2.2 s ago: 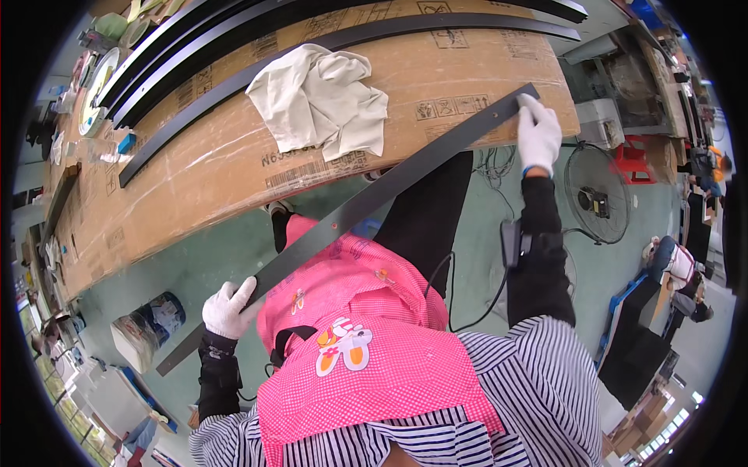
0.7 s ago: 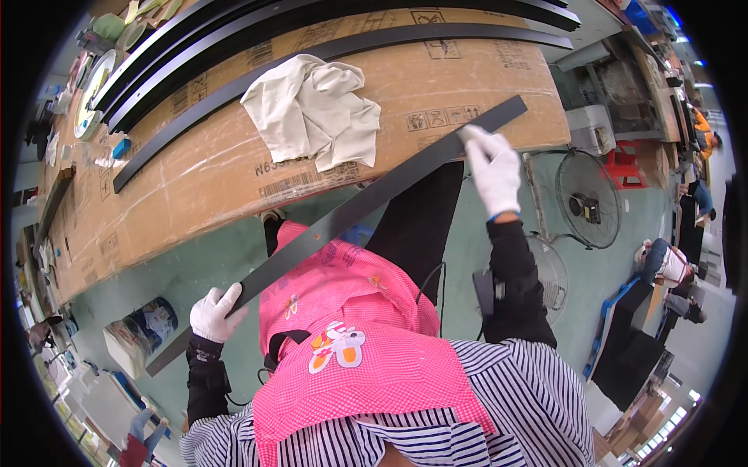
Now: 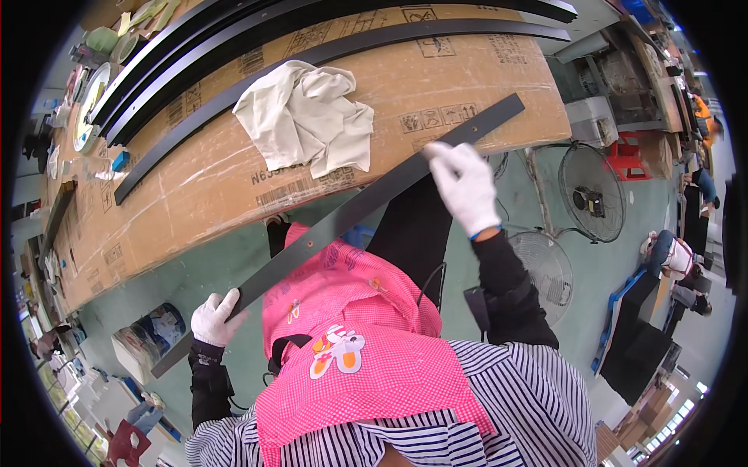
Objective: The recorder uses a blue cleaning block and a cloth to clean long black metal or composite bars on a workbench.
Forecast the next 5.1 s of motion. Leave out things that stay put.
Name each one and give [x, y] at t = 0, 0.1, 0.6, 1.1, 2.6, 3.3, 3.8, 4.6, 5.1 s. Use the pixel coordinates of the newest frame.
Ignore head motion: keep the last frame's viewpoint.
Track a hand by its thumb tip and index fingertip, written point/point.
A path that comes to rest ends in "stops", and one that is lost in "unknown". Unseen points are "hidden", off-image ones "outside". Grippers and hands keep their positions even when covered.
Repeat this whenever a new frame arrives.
long black bar: [341, 219] [340, 220] [329, 217] [325, 221] [278, 271] [177, 258] [210, 252] [315, 234] [332, 224]
blue cleaning block: [120, 161] [120, 161] [120, 161] [120, 161] [120, 161] [120, 161] [139, 114] [429, 77] [426, 79]
metal scraper blade: [429, 152] [418, 162] [438, 142] [456, 122] [525, 97] stops
left hand: [243, 316]/[234, 292] [240, 316]/[232, 293] [228, 321]/[220, 297] [227, 323]/[220, 298] [258, 305]/[247, 277] [200, 316]/[182, 311] [236, 337]/[232, 333] [293, 294]/[276, 286] [296, 297]/[279, 289]
right hand: [437, 163]/[433, 151] [433, 164]/[427, 153] [458, 139]/[453, 128] [475, 127]/[471, 115] [433, 109]/[437, 75] [115, 123]/[109, 116] [149, 107]/[149, 116] [452, 64]/[428, 61] [424, 80]/[422, 78]

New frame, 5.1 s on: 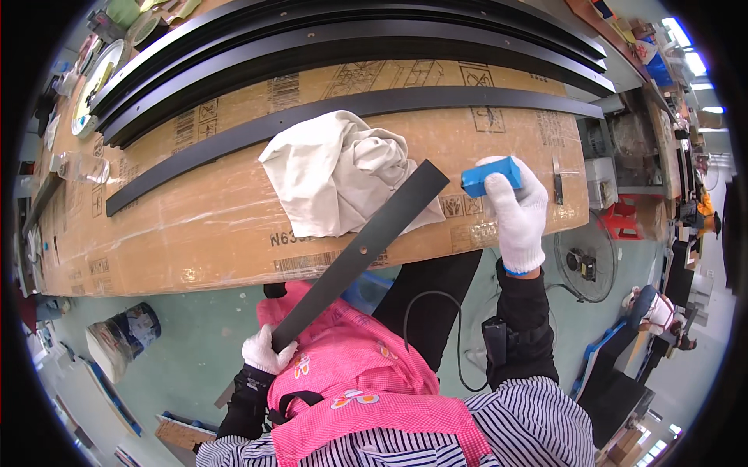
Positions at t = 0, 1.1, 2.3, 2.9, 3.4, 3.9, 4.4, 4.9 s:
long black bar: [339, 276] [345, 275] [331, 265] [314, 264] [316, 273] [332, 275] [290, 337] [234, 343]
blue cleaning block: [491, 176] [490, 157] [506, 172] [472, 147] [449, 140] [395, 123] [150, 143] [117, 159]
left hand: [295, 345]/[277, 334] [295, 345]/[276, 337] [284, 360]/[280, 348] [258, 348]/[276, 372] [263, 345]/[281, 372] [291, 351]/[297, 360] [309, 339]/[300, 332] [306, 331]/[296, 313]
right hand: [486, 174]/[481, 168] [473, 158]/[474, 155] [520, 163]/[497, 165] [471, 147]/[462, 148] [449, 138]/[441, 134] [395, 127]/[393, 104] [149, 150]/[155, 132] [128, 213]/[122, 184]

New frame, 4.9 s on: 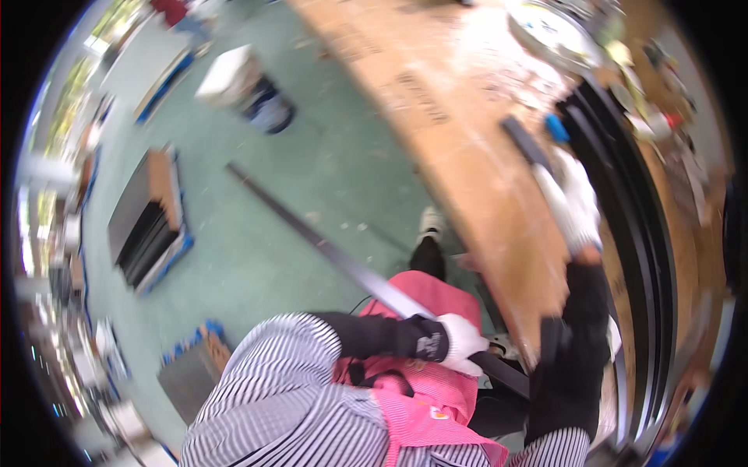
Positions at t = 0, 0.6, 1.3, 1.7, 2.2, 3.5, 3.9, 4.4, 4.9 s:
long black bar: [392, 298] [393, 311] [606, 383] [652, 330] [659, 272] hidden hidden hidden hidden
long black bar: [614, 321] [614, 321] [614, 321] [614, 321] [614, 321] [613, 369] [522, 355] [496, 323] [489, 318]
metal scraper blade: [587, 433] [587, 433] [587, 433] [587, 433] [587, 433] [587, 433] [583, 424] [598, 409] [598, 405]
white cloth: [612, 339] [612, 339] [612, 339] [612, 339] [612, 339] [575, 375] stops
left hand: [474, 373]/[469, 351] [455, 399]/[463, 390] [554, 333]/[596, 325] [624, 273]/[652, 262] [627, 206]/[643, 197] [542, 284]/[570, 266] [364, 283]/[378, 258] [307, 255]/[323, 229] [308, 254]/[324, 228]
right hand: [528, 177]/[540, 154] [495, 419]/[502, 413] [622, 412]/[636, 404] [652, 364]/[662, 359] [569, 397]/[588, 395] [584, 381]/[588, 375] [578, 426]/[576, 432] [592, 414]/[596, 409] [592, 410]/[597, 405]

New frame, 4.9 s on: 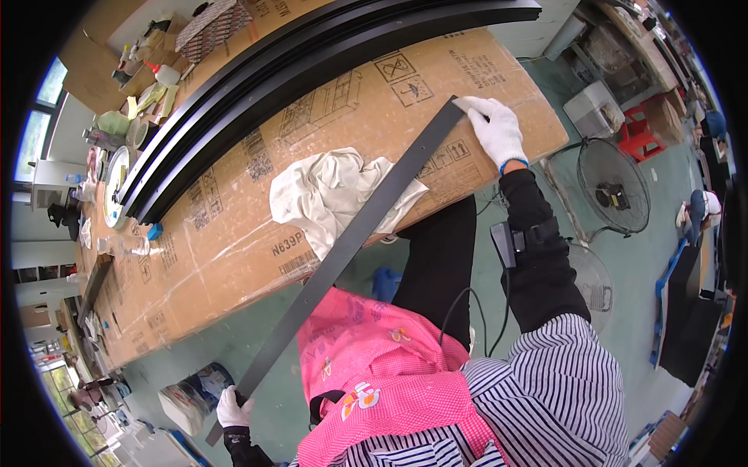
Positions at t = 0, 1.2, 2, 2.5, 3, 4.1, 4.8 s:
long black bar: [341, 252] [339, 256] [351, 245] [354, 241] stops
metal scraper blade: [460, 103] [411, 153] [461, 107] [446, 128] [443, 135] [394, 178] [422, 157]
left hand: [252, 401]/[232, 388] [249, 398]/[231, 386] [257, 380]/[239, 365] [269, 362]/[250, 345] [276, 356]/[257, 340] stops
right hand: [471, 111]/[467, 102] [423, 163]/[412, 157] [467, 115]/[464, 108] [453, 140]/[446, 133] [446, 152]/[443, 138] [409, 181]/[404, 170] [429, 166]/[424, 157]

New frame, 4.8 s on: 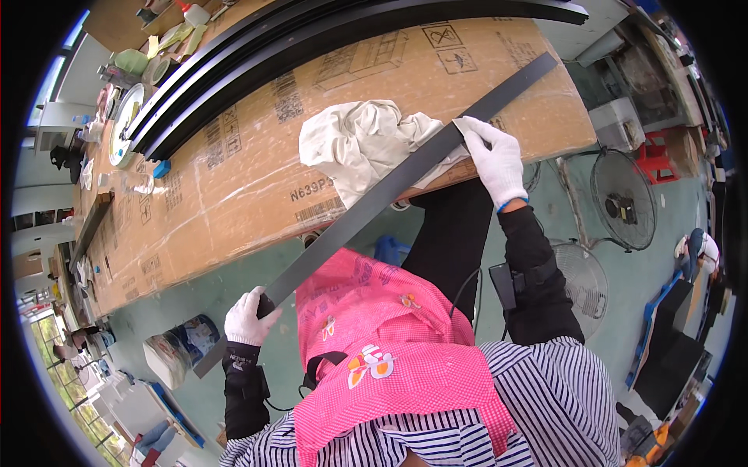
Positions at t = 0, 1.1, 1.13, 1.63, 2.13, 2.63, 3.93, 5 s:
long black bar: [374, 201] [371, 203] [372, 204] [372, 204] [370, 204] [372, 202] [437, 164] [448, 158]
metal scraper blade: [458, 124] [440, 145] [442, 145] [435, 154] [433, 157] [432, 156] [392, 196] [392, 197]
left hand: [278, 311]/[261, 290] [278, 312]/[261, 289] [278, 312]/[260, 288] [278, 312]/[260, 289] [278, 312]/[260, 289] [277, 312]/[260, 289] [380, 240]/[357, 221] [335, 264]/[325, 251]
right hand: [463, 134]/[458, 125] [440, 165]/[434, 153] [443, 162]/[438, 149] [445, 165]/[441, 151] [446, 164]/[440, 151] [445, 165]/[441, 151] [416, 185]/[419, 182] [411, 194]/[410, 194]

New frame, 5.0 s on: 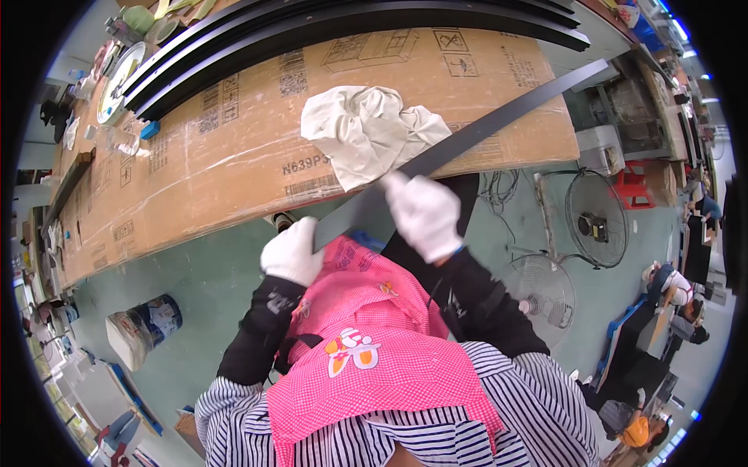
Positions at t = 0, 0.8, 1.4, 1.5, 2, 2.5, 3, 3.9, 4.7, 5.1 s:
long black bar: [450, 148] [465, 142] [476, 132] [471, 131] [476, 131] [493, 125] [480, 139] [433, 138] [262, 171] [265, 145]
blue cleaning block: [150, 130] [150, 130] [150, 130] [150, 130] [150, 130] [150, 130] [150, 130] [150, 130] [149, 132] [144, 149]
metal scraper blade: [386, 182] [474, 129] [460, 140] [403, 167] [332, 233] [467, 180] [434, 167] [378, 169] [251, 150] [196, 146]
left hand: [317, 245]/[309, 231] [349, 236]/[331, 203] [370, 224]/[355, 199] [372, 223]/[355, 195] [265, 243]/[261, 228] [371, 236]/[377, 195] [375, 244]/[373, 200] [302, 248]/[295, 220] [206, 217]/[212, 193] [186, 200]/[200, 169]
right hand: [404, 181]/[403, 182] [480, 134]/[476, 130] [458, 151]/[458, 143] [412, 177]/[412, 165] [348, 234]/[342, 222] [470, 189]/[468, 177] [434, 176]/[434, 162] [376, 170]/[372, 165] [162, 131]/[159, 119] [162, 142]/[152, 133]

